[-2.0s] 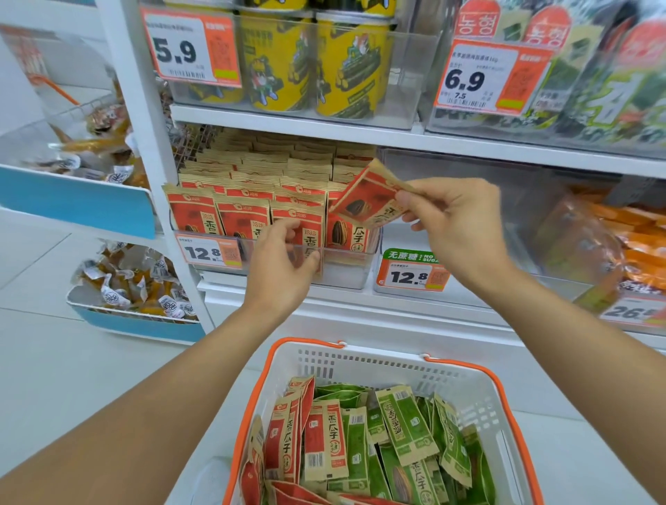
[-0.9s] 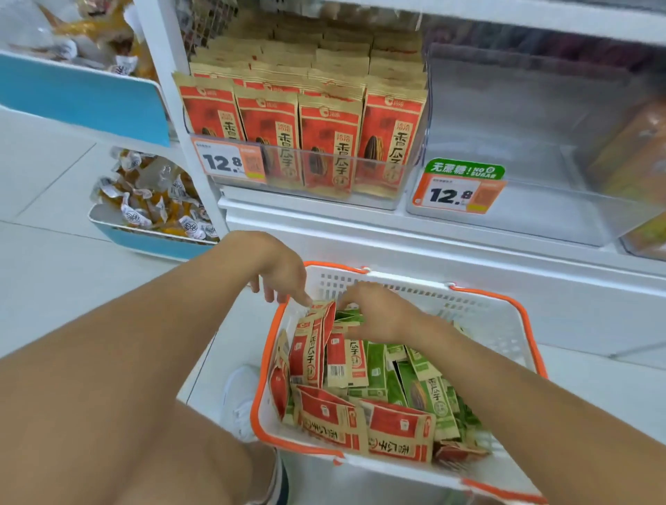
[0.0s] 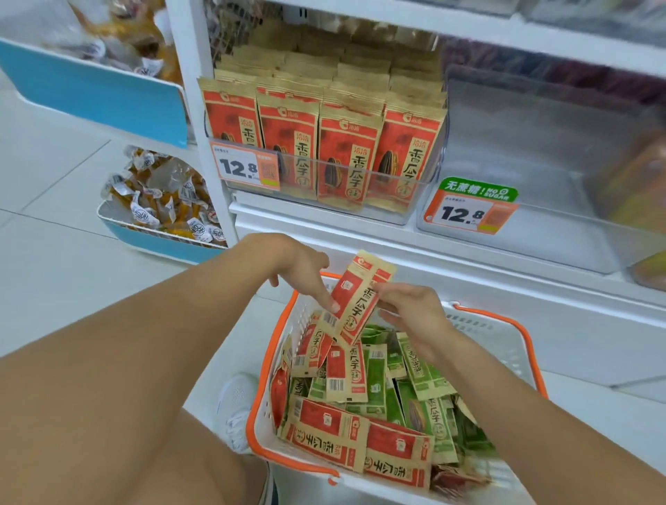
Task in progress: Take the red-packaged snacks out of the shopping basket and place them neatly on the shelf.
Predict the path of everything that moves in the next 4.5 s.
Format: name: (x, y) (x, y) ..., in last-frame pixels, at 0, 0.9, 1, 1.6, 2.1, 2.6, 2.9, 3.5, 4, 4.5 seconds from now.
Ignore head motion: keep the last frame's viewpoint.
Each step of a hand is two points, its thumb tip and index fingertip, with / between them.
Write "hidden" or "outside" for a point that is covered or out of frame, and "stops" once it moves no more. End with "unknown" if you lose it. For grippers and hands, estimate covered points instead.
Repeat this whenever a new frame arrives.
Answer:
red sunflower seed packet: (356, 298) (475, 93) (436, 114) (418, 123) (405, 165) stops
red sunflower seed packet: (347, 372) (347, 372) (347, 372) (347, 372) (347, 372) (338, 367) (344, 351) (428, 196) (426, 159) (430, 113)
left hand: (341, 311)/(330, 268) (380, 182)/(360, 144) (371, 187)/(356, 151) (359, 196)/(356, 153) (361, 210)/(357, 193) (293, 297)/(298, 293) (303, 288)/(315, 284) (394, 226)/(392, 199) (418, 152)/(430, 132) (407, 126)/(404, 81)
right hand: (377, 291)/(370, 291) (514, 90)/(494, 91) (468, 100)/(460, 116) (449, 97)/(459, 109) (416, 145)/(431, 108) (349, 398)/(328, 357) (365, 369)/(352, 362) (481, 182)/(459, 201) (446, 212)/(460, 143) (454, 118)/(445, 108)

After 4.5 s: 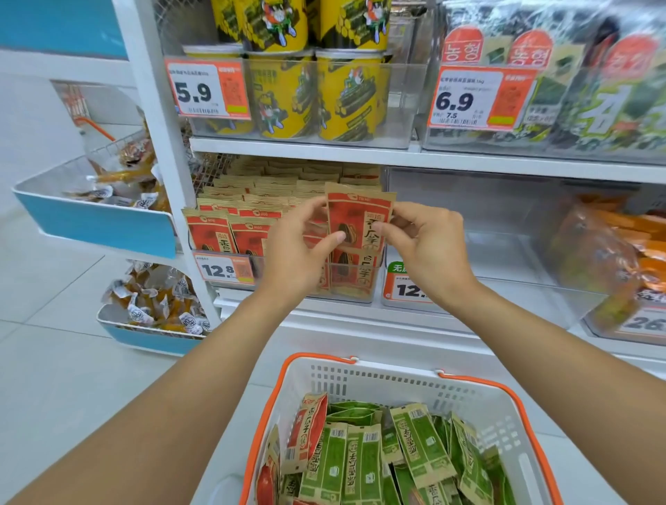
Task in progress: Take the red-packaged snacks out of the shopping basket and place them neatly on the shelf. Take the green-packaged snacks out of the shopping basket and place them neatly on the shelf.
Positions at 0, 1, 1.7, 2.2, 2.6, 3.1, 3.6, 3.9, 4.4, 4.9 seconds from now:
red sunflower seed packet: (357, 221) (352, 259) (344, 274) (353, 263) stops
red sunflower seed packet: outside outside outside outside outside (359, 333) (317, 245) (298, 192) (283, 182) (281, 165)
left hand: (344, 230)/(336, 197) (334, 247)/(329, 207) (319, 274)/(318, 228) (296, 444)/(310, 404) (316, 433)/(328, 395) (382, 336)/(387, 333) (314, 233)/(313, 234) (264, 184)/(258, 181) (257, 181)/(248, 178) (234, 167)/(226, 161)
right hand: (378, 221)/(370, 214) (351, 242)/(362, 244) (325, 249)/(339, 243) outside outside/(388, 502) (402, 269)/(378, 306) (370, 249)/(361, 257) (340, 184)/(342, 190) (326, 172)/(334, 184) (316, 159)/(321, 155)

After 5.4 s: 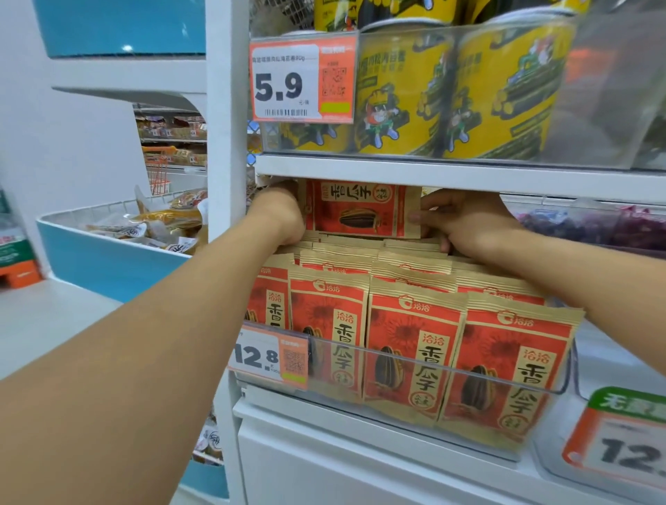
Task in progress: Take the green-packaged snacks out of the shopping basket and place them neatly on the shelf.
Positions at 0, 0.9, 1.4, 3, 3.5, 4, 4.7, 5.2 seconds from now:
red sunflower seed packet: hidden hidden hidden outside (405, 218) (361, 215) stops
left hand: (290, 213)/(281, 214) (297, 220)/(292, 222) (313, 222)/(290, 204) outside (328, 219)/(320, 230) (290, 219)/(295, 204) (287, 219)/(295, 200) (286, 223)/(293, 205)
right hand: (411, 211)/(416, 207) (400, 217)/(408, 224) (470, 254)/(458, 239) unknown

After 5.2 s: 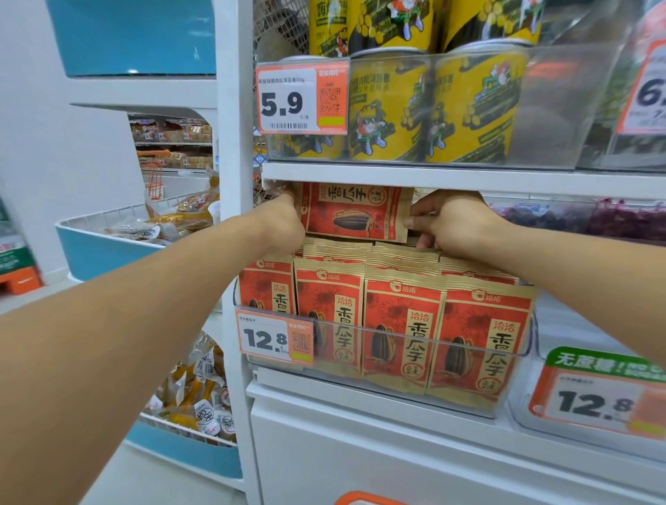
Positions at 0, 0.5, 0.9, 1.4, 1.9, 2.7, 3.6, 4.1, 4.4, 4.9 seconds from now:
red sunflower seed packet: hidden hidden hidden hidden hidden hidden hidden (603, 365) (470, 274) (351, 225)
left hand: (288, 223)/(294, 206) (286, 221)/(282, 207) (280, 212)/(286, 205) (280, 212)/(283, 210) (283, 217)/(284, 220) (399, 337)/(388, 322) unknown
right hand: (405, 218)/(405, 212) (407, 229)/(411, 237) (409, 222)/(410, 224) (402, 219)/(405, 235) (401, 221)/(412, 237) (542, 331)/(529, 323) outside outside/(663, 449) (564, 325)/(533, 357) (408, 239)/(422, 258)

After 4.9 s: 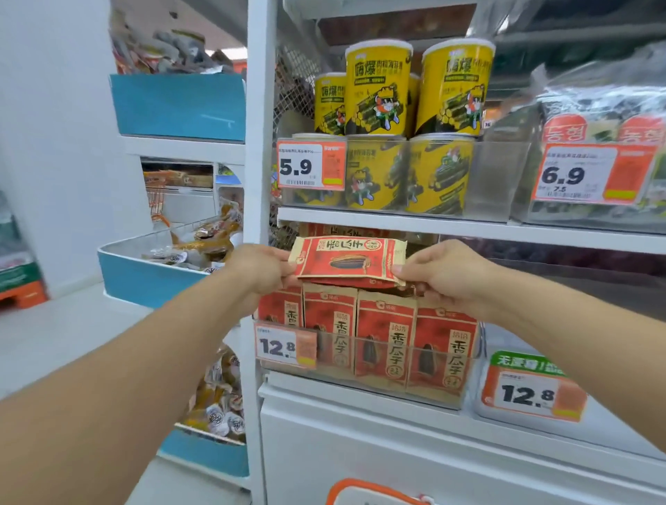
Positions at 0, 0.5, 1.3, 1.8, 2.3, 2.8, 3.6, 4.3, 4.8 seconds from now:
red sunflower seed packet: (348, 260) (340, 248) (340, 245) (338, 240) (338, 240) (338, 240) (338, 240) hidden hidden
red sunflower seed packet: outside outside outside outside outside outside (358, 272) (337, 252) (338, 253)
left hand: (292, 268)/(294, 265) (297, 243)/(291, 243) (296, 247)/(292, 243) (308, 294)/(297, 295) outside outside (341, 271)/(336, 282) (281, 257)/(288, 263) (288, 255)/(284, 259)
right hand: (389, 270)/(399, 285) (381, 252)/(389, 268) (377, 256)/(386, 258) (427, 329)/(421, 324) outside (504, 492)/outside (414, 291)/(408, 305) (375, 264)/(381, 276) (377, 261)/(390, 279)

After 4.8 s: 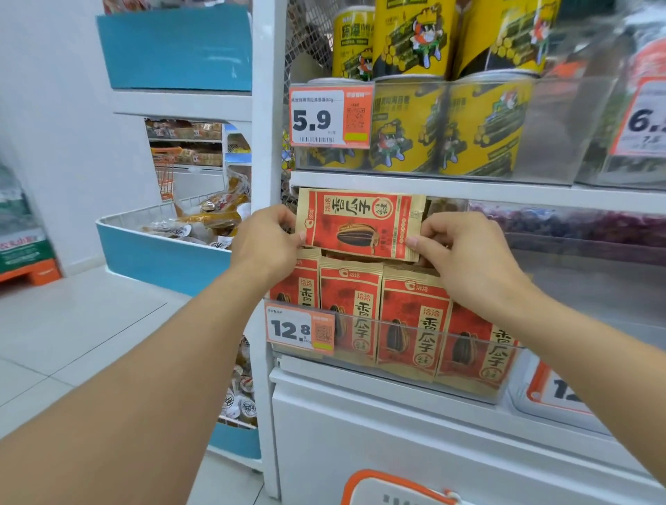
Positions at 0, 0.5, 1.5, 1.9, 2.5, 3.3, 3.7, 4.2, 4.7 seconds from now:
red sunflower seed packet: (360, 225) (361, 222) (353, 221) (354, 223) (347, 221) stops
red sunflower seed packet: outside outside outside outside outside outside (592, 472) (605, 269) (527, 235)
left hand: (303, 226)/(298, 232) (298, 215)/(302, 228) (283, 228)/(296, 233) (302, 223)/(298, 225) outside outside outside/(504, 494) (500, 273)/(488, 254) (454, 270)/(446, 249)
right hand: (407, 233)/(422, 254) (408, 235)/(429, 256) (399, 234)/(420, 255) (404, 233)/(417, 243) outside outside outside outside (576, 252)/(582, 245)

